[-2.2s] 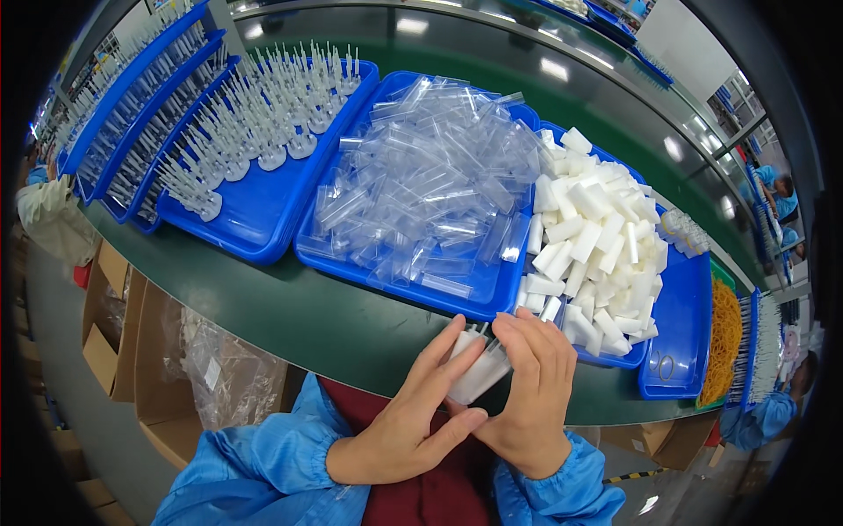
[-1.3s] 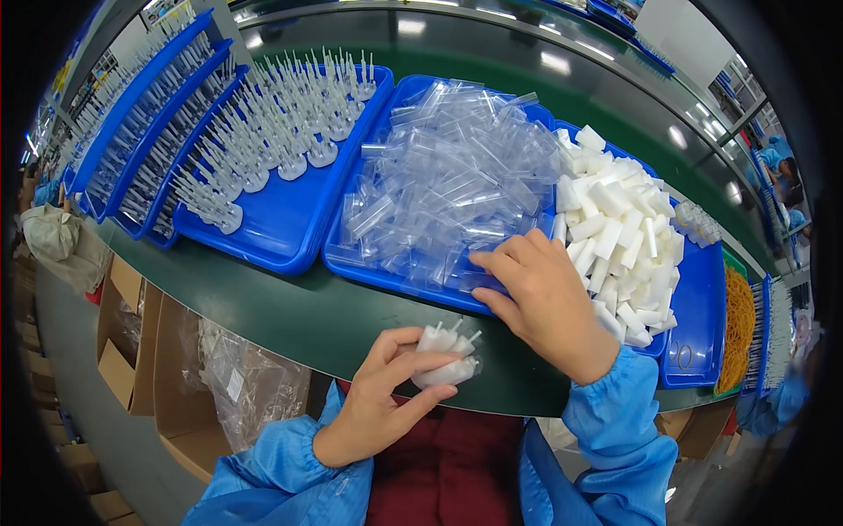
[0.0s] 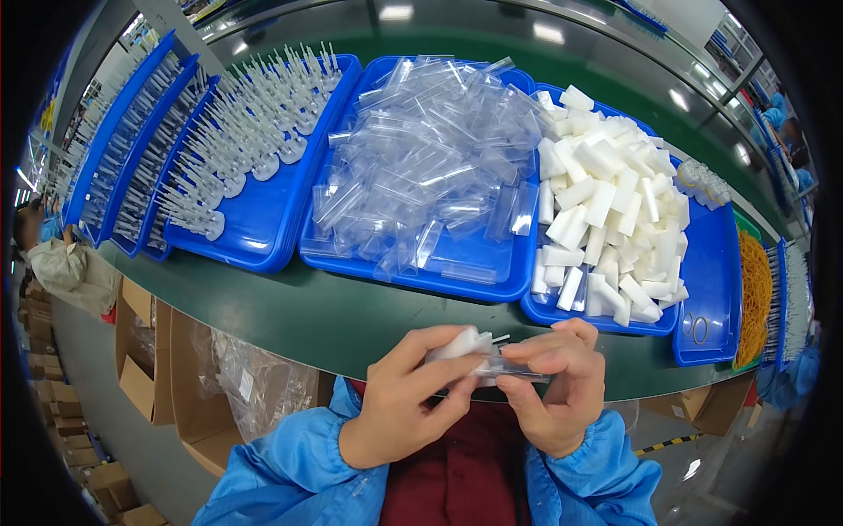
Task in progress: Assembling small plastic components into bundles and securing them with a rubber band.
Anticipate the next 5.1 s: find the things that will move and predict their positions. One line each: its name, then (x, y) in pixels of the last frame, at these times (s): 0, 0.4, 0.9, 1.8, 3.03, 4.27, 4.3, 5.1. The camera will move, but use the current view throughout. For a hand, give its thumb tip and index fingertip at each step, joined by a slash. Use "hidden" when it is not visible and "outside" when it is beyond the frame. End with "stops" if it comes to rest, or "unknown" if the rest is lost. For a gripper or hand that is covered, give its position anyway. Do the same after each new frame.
bundle of sleeved foam wedges: (466, 358) (466, 354) (474, 355) (434, 345) (459, 348) (480, 360) (480, 360) (451, 360)
clear plastic sleeve: (511, 370) (499, 359) (482, 363) hidden hidden hidden hidden hidden
clear plastic sleeve: (468, 274) (468, 274) (468, 274) (467, 276) (510, 358) (500, 366) (500, 366) hidden
left hand: (471, 378)/(478, 353) (466, 380)/(477, 346) (482, 404)/(473, 329) (421, 372)/(425, 333) (454, 374)/(464, 348) (472, 404)/(456, 360) (473, 404)/(457, 361) (442, 389)/(441, 349)
right hand: (492, 376)/(529, 357) (482, 373)/(498, 333) (468, 381)/(498, 315) (476, 297)/(471, 253) (485, 365)/(520, 337) (496, 380)/(509, 331) (497, 379)/(509, 331) (502, 309)/(502, 287)

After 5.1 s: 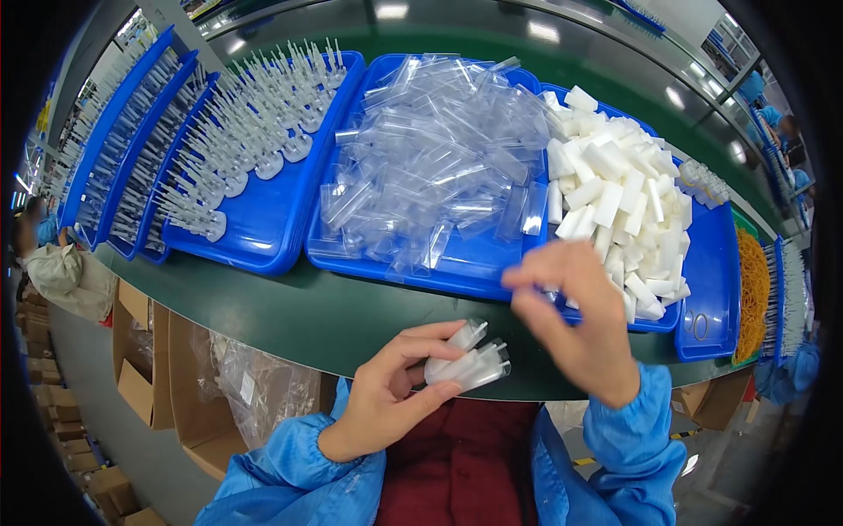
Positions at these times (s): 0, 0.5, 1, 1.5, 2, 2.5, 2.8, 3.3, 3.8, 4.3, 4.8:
bundle of sleeved foam wedges: (465, 360) (455, 346) (473, 346) (480, 352) (491, 353) (491, 348) (492, 366) (494, 400) (506, 399) (495, 376) (503, 378)
clear plastic sleeve: hidden (490, 244) (542, 327) (529, 358) (522, 348) hidden hidden hidden hidden hidden hidden
yellow rubber band: (701, 327) (701, 327) (701, 327) (701, 327) (701, 327) (701, 327) (701, 327) (701, 327) (701, 327) (708, 312) (568, 372)
left hand: (455, 390)/(455, 349) (443, 373)/(455, 336) (461, 375)/(474, 339) (479, 377)/(486, 354) (477, 376)/(489, 338) (493, 409)/(486, 329) (470, 360)/(486, 323) (502, 417)/(518, 373) (529, 427)/(522, 399) (526, 390)/(519, 372) (534, 414)/(531, 394)
right hand: (516, 308)/(518, 286) (502, 259)/(497, 233) (508, 337)/(544, 304) (496, 364)/(543, 336) (485, 363)/(521, 329) (471, 371)/(521, 284) (484, 397)/(512, 328) (492, 425)/(504, 359) (665, 338)/(678, 317) (715, 326)/(717, 324) (546, 391)/(571, 336)

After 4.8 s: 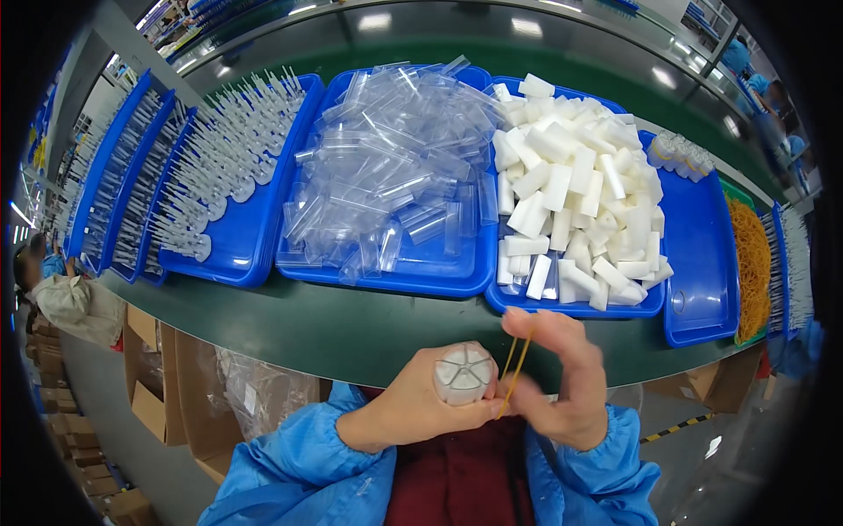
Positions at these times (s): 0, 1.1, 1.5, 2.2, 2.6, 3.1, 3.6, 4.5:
bundle of sleeved foam wedges: (464, 373) (487, 402) (481, 407) (459, 392) (461, 386) (497, 390) (487, 387) (500, 382)
yellow rubber band: (515, 364) (481, 381) (465, 397) (464, 417) (499, 448) (477, 389) (485, 376) (499, 368)
left hand: (498, 409)/(495, 389) (491, 413)/(485, 308) (504, 413)/(482, 303) (493, 437)/(505, 366) (470, 386)/(481, 381) (476, 373)/(490, 300) (468, 446)/(469, 336) (481, 439)/(482, 325)
right hand: (498, 385)/(515, 327) (464, 434)/(495, 346) (493, 424)/(516, 345) (486, 445)/(502, 398) (467, 476)/(453, 409) (465, 407)/(484, 361) (491, 423)/(510, 347) (499, 430)/(523, 336)

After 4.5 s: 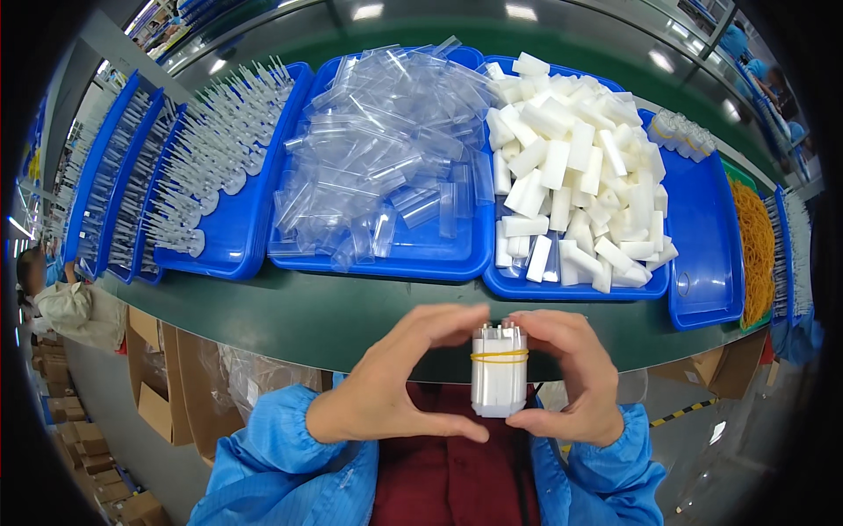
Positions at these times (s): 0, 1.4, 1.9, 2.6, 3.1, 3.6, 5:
bundle of sleeved foam wedges: (499, 371) (696, 242) (699, 150) (709, 144) stops
yellow rubber band: (499, 355) (698, 240) hidden hidden hidden hidden hidden
white pronged plastic base: hidden hidden hidden hidden (229, 192) (220, 214) (471, 364)
white foam wedge: hidden hidden hidden hidden (560, 222) (557, 271) (534, 304)
left hand: (482, 429)/(481, 310) (493, 403)/(511, 336) (462, 377)/(477, 328) (259, 281)/(253, 267) (242, 202)/(238, 191) (225, 240)/(221, 223) (455, 392)/(465, 377)
right hand: (502, 420)/(523, 321) (694, 250)/(713, 210) (699, 157)/(709, 132) (542, 250)/(517, 220) (550, 246)/(547, 206) (555, 273)/(552, 237) (535, 299)/(519, 260)

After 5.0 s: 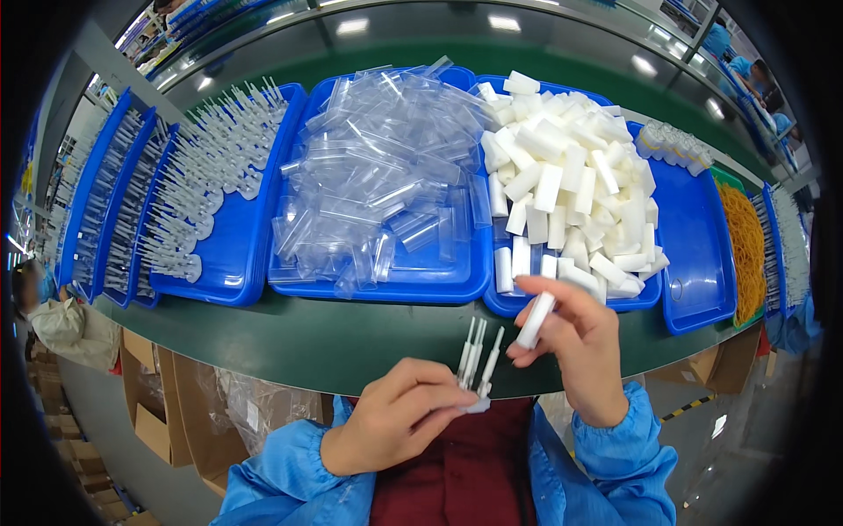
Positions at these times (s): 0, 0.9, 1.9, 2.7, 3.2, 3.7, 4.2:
white pronged plastic base: (476, 381) (446, 371) (459, 368) (465, 357) (466, 364) (467, 367) (472, 378)
white foam wedge: (535, 321) (466, 366) (478, 360) (486, 338) (488, 339) hidden hidden
white foam wedge: (548, 270) (548, 270) (527, 288) (476, 366) (491, 361) (497, 376) (493, 358)
left hand: (461, 409)/(471, 394) (435, 394)/(448, 382) (451, 392)/(468, 377) (452, 389)/(468, 372) (456, 394)/(465, 384) (457, 403)/(472, 383) (455, 418)/(484, 395)
right hand: (536, 316)/(518, 279) (530, 332)/(515, 300) (552, 298)/(537, 285) (487, 381)/(478, 360) (481, 382)/(477, 339) (501, 370)/(486, 333) (513, 352)/(500, 316)

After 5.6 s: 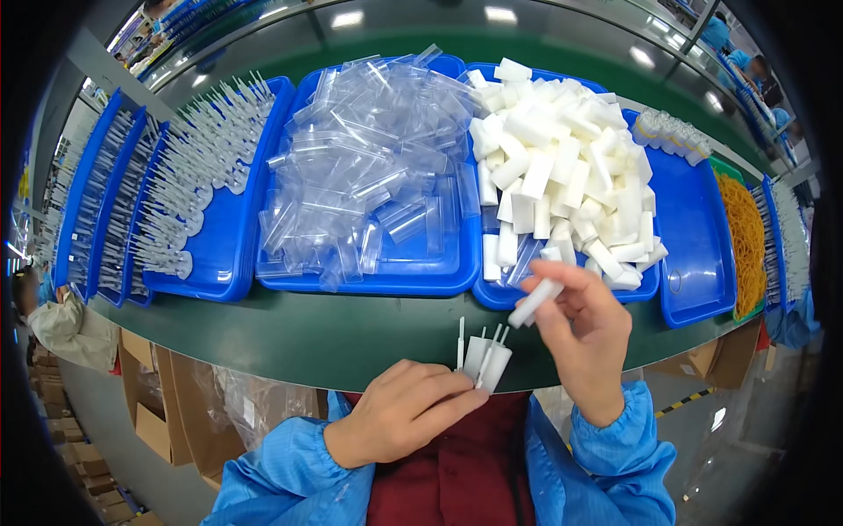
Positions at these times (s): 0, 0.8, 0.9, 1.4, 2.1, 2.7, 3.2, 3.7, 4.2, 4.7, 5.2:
white pronged plastic base: (474, 373) (460, 368) (458, 367) (460, 366) (452, 368) (461, 363) (475, 376) (456, 365) (443, 367) (460, 370) (458, 380)
white foam wedge: (507, 245) (507, 245) (507, 245) (507, 245) (507, 245) (550, 266) (514, 308) (473, 352) hidden hidden hidden
white foam wedge: (535, 302) (478, 356) (473, 361) (479, 360) hidden hidden hidden hidden hidden hidden hidden
white foam wedge: hidden hidden hidden hidden hidden hidden hidden (573, 280) (578, 279) (549, 289) (471, 369)
left hand: (452, 405)/(481, 393) (441, 399)/(469, 389) (444, 395)/(464, 387) (441, 396)/(457, 382) (442, 394)/(448, 380) (444, 392)/(465, 382) (451, 422)/(481, 398) (439, 403)/(463, 382) (433, 401)/(450, 384) (442, 412)/(468, 390) (435, 421)/(458, 402)
right hand: (537, 304)/(535, 263) (503, 343)/(479, 327) (494, 349)/(468, 336) (496, 351)/(484, 328) (515, 328)/(521, 291) (551, 285)/(550, 250) (530, 303)/(523, 273) (492, 350)/(474, 313) (575, 294)/(578, 264) (550, 298)/(554, 253) (486, 372)/(481, 344)

